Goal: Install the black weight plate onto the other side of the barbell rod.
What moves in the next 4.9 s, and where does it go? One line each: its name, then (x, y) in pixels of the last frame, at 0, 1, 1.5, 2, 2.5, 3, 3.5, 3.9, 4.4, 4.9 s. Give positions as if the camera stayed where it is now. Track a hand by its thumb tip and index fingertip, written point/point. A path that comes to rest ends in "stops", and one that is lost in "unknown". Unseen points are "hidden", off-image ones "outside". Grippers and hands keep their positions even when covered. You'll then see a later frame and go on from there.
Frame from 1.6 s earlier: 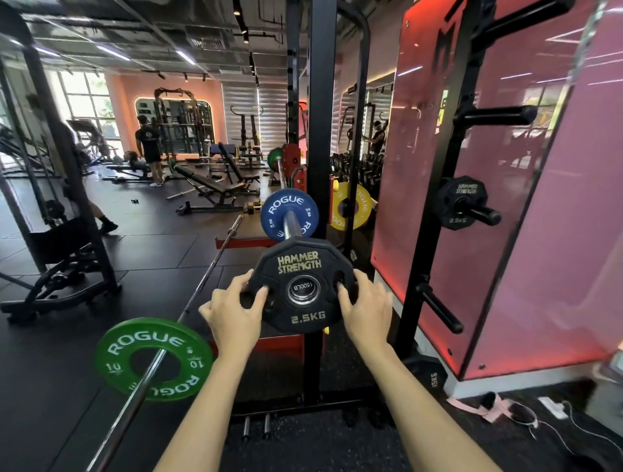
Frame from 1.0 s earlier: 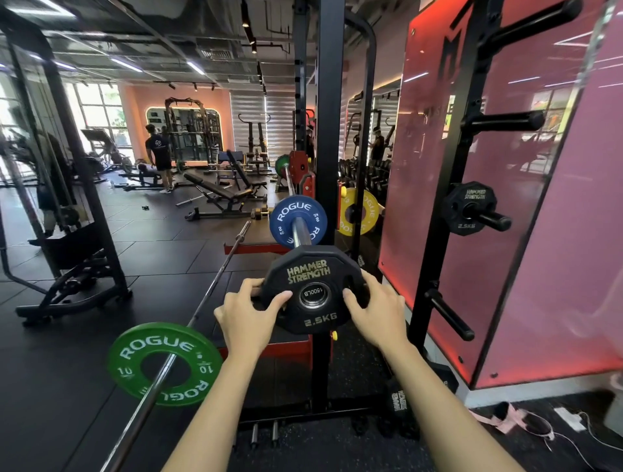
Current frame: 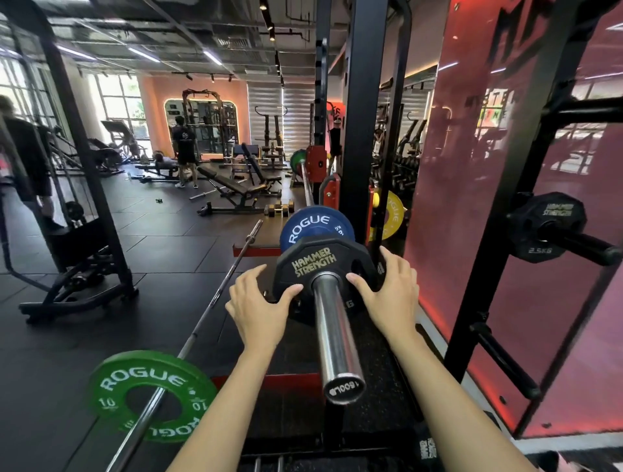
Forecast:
black 2.5 kg weight plate: (324, 279) (318, 243) stops
black 2.5 kg weight plate: (546, 228) (546, 228) (546, 228) (546, 228) (546, 228) (546, 228) (546, 228) (548, 226) (573, 239) outside
left hand: (300, 280)/(266, 266) (292, 259)/(268, 248) (292, 336)/(274, 311) (518, 391)/(459, 332) outside (619, 293)/(580, 271) (540, 238)/(518, 222) (528, 224)/(516, 209) (556, 239)/(532, 232) outside
right hand: (352, 271)/(383, 247) (349, 258)/(367, 242) (389, 337)/(404, 308) (590, 399)/(589, 346) outside outside (620, 251)/(620, 244) (578, 229)/(579, 221) (606, 244)/(610, 235) outside

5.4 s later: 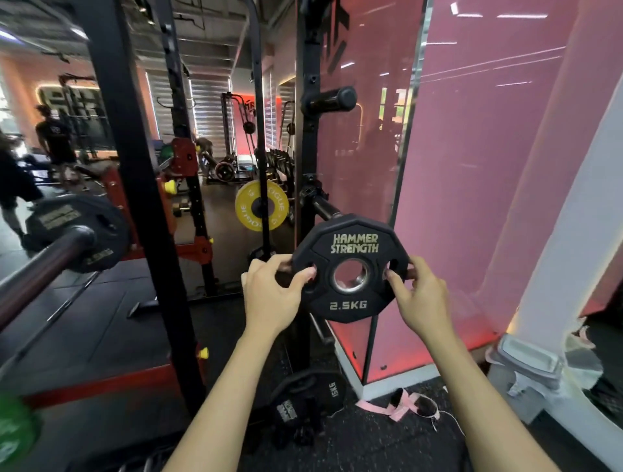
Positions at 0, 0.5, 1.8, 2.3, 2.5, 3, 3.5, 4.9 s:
black 2.5 kg weight plate: (350, 271) (167, 415) outside outside outside outside (59, 269) (85, 239)
left hand: (307, 271)/(295, 262) (45, 470)/(25, 452) outside outside outside outside outside outside
right hand: (389, 275)/(395, 262) (229, 397)/(243, 364) outside/(24, 333) (3, 350)/(44, 316) outside/(41, 322) outside/(51, 298) (48, 265)/(110, 245) outside/(5, 275)

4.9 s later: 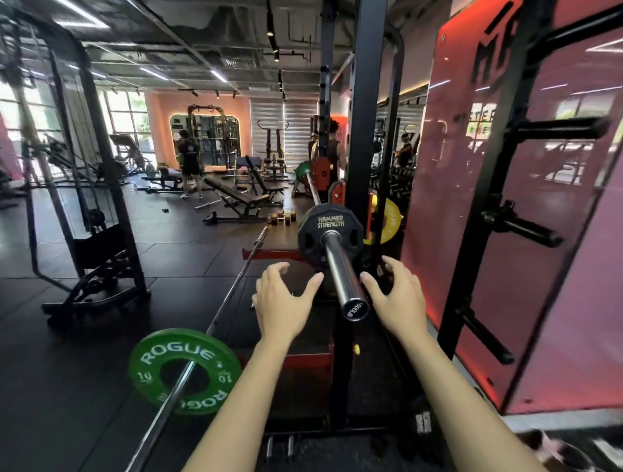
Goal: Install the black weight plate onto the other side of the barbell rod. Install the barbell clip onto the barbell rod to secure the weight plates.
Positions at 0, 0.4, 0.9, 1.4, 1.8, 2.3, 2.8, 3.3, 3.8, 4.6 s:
black barbell clip: (498, 216) (498, 216) (498, 216) (498, 216) (498, 216) (498, 216) (498, 216) (503, 217) (541, 236) (520, 276)
left hand: (319, 274)/(290, 267) (352, 308)/(322, 295) (542, 369)/(487, 343) (611, 333)/(564, 311) (554, 259)/(528, 244) (528, 243)/(509, 225) (500, 234)/(494, 202) (489, 230)/(493, 207) (525, 249)/(524, 221) (515, 298)/(496, 256)
right hand: (366, 273)/(385, 256) (409, 298)/(426, 271) outside outside (616, 256)/(622, 244) (581, 230)/(586, 217) (520, 234)/(529, 208) (517, 225)/(517, 206) (545, 251)/(556, 222) (529, 305)/(536, 256)

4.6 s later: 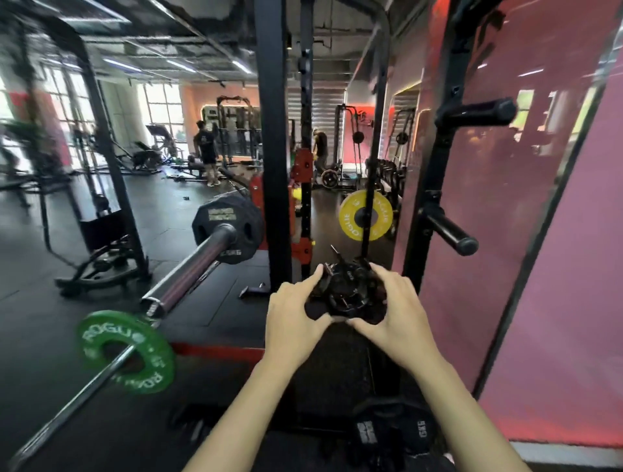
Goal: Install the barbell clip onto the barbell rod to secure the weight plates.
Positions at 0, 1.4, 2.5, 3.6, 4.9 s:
black barbell clip: (348, 287) (164, 295) (222, 236) (225, 233) (222, 231)
left hand: (340, 312)/(319, 261) (158, 327)/(147, 285) (214, 253)/(207, 233) (215, 245)/(224, 215) (215, 249)/(216, 220)
right hand: (346, 321)/(369, 265) (157, 328)/(174, 274) (224, 251)/(232, 224) (225, 246)/(235, 222) (214, 242)/(233, 221)

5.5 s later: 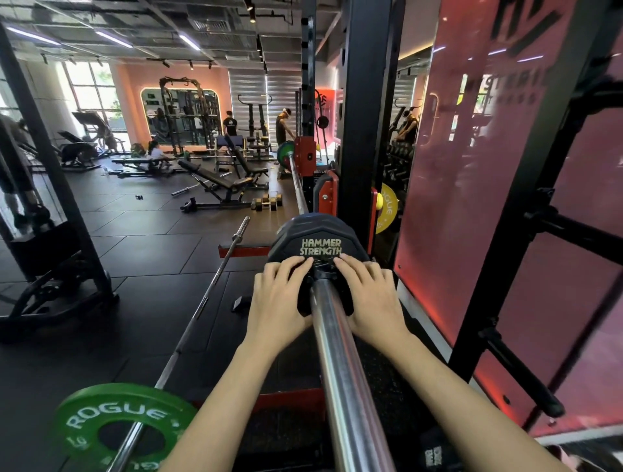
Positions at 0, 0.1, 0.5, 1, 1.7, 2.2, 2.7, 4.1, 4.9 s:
left hand: (319, 308)/(308, 258) (321, 319)/(305, 259) (313, 377)/(289, 297) outside unknown
right hand: (330, 303)/(342, 256) (333, 309)/(348, 256) (354, 356)/(376, 298) outside unknown

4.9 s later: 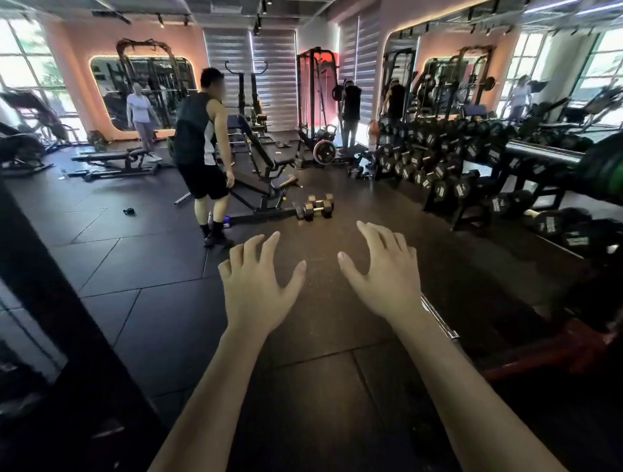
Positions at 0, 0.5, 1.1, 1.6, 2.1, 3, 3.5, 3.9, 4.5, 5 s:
left hand: (299, 263)/(273, 237) (319, 182)/(305, 171) (362, 152)/(358, 145) (402, 139)/(399, 134) (440, 130)/(441, 126) (540, 128)/(546, 125) (600, 128)/(620, 126) outside outside outside
right hand: (343, 254)/(361, 225) (347, 180)/(358, 168) (377, 152)/(389, 146) (414, 141)/(425, 135) (447, 133)/(459, 128) (550, 128)/(563, 126) (602, 127)/(617, 125) outside outside outside

